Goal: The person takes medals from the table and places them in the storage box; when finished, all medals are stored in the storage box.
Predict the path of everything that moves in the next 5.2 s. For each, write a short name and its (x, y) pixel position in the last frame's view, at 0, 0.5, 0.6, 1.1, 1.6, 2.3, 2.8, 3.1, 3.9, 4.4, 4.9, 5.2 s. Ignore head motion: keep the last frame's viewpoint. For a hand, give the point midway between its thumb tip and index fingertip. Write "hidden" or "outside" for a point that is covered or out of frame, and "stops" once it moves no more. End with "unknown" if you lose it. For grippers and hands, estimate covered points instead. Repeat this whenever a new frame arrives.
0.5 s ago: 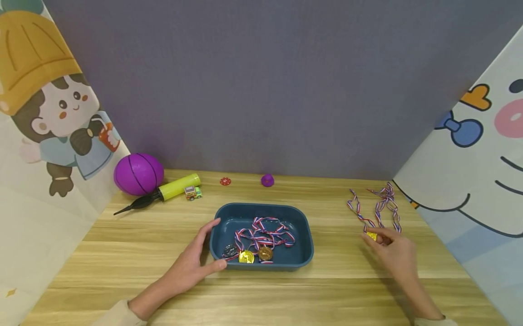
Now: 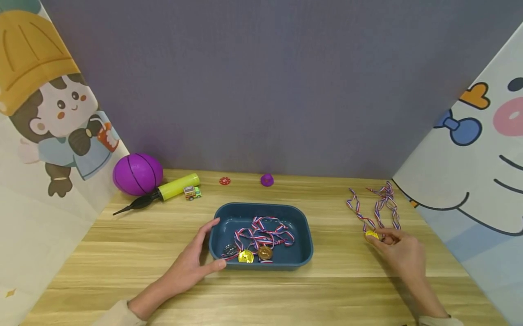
gold medal with striped ribbon: (372, 235) (371, 236) (371, 236) (370, 235) (369, 231) (366, 222) (356, 215) (349, 210) (333, 201) (334, 188) (331, 190) (312, 203)
right hand: (376, 238) (375, 241) (375, 241) (375, 240) (374, 236) (371, 226) (360, 219) (352, 213) (338, 203) (339, 190) (335, 193) (315, 206)

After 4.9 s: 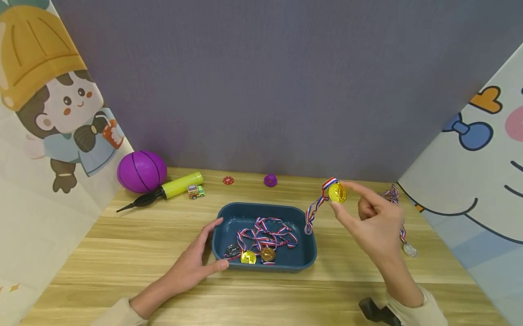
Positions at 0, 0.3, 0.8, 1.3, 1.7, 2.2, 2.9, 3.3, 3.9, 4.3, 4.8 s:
gold medal with striped ribbon: (337, 193) (317, 205) (303, 234) (293, 247) (295, 251) (295, 258) stops
right hand: (341, 196) (320, 208) (304, 238) (295, 251) (294, 252) (297, 246) (322, 237) (341, 237) (374, 236) (396, 236) (404, 243)

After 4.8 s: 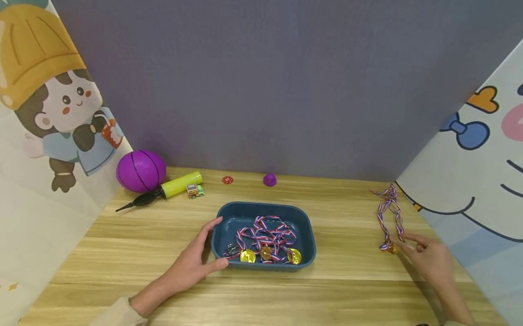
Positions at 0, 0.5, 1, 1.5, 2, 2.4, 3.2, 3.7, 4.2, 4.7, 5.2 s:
silver medal with striped ribbon: (407, 249) (407, 249) (407, 249) (407, 249) (407, 249) (407, 249) (407, 249) (409, 247) (408, 247) (421, 222) (431, 198)
bronze medal with striped ribbon: (393, 249) (393, 249) (392, 247) (384, 248) (379, 239) (376, 247) stops
right hand: (402, 242) (408, 244) (396, 247) (385, 250) (381, 242) (379, 249) (391, 248) (415, 247) (414, 249) (428, 223) (439, 199)

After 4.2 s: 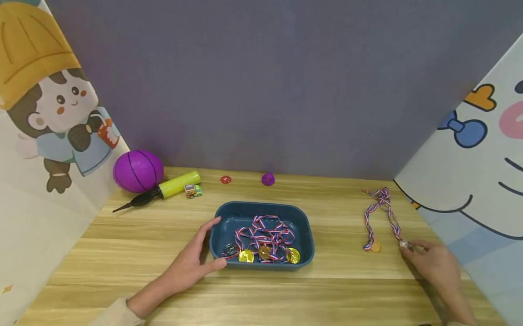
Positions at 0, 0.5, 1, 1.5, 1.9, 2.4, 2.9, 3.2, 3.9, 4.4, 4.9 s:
silver medal with striped ribbon: (406, 245) (420, 221) (429, 197) (423, 188) (405, 184) (383, 184) (372, 175) (364, 174) (326, 190) (302, 214) (286, 232)
right hand: (412, 247) (426, 222) (437, 198) (432, 190) (414, 187) (390, 184) (379, 175) (369, 174) (328, 192) (300, 215) (285, 234)

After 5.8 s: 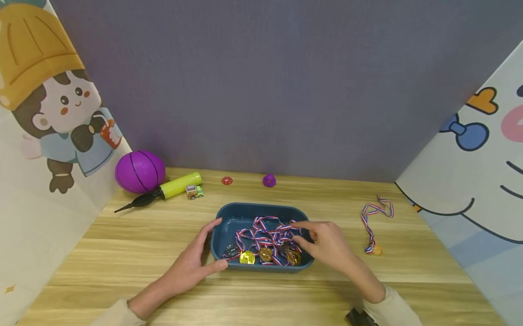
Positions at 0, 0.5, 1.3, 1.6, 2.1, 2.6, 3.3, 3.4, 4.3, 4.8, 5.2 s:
bronze medal with striped ribbon: (377, 250) (377, 250) (377, 250) (377, 250) (377, 250) (377, 249) (376, 249) (377, 247) (382, 231) (371, 214) (357, 200)
right hand: (294, 234) (317, 224) (350, 233) (362, 236) (380, 247) (383, 251) (379, 251) (380, 250) (387, 234) (374, 217) (360, 203)

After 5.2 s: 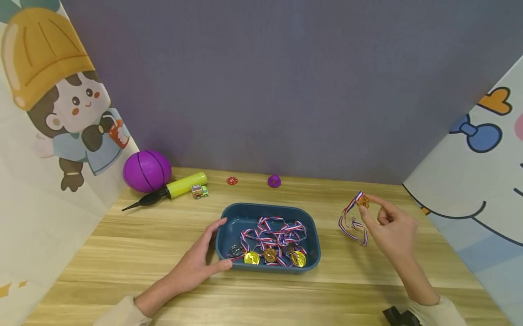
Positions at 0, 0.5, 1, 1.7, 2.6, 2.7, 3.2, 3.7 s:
bronze medal with striped ribbon: (363, 202) (362, 189) (374, 178) (377, 164) (314, 202) (311, 210) (301, 240) (304, 247)
right hand: (366, 205) (368, 192) (381, 182) (385, 167) (317, 205) (313, 212) (301, 242) (304, 249)

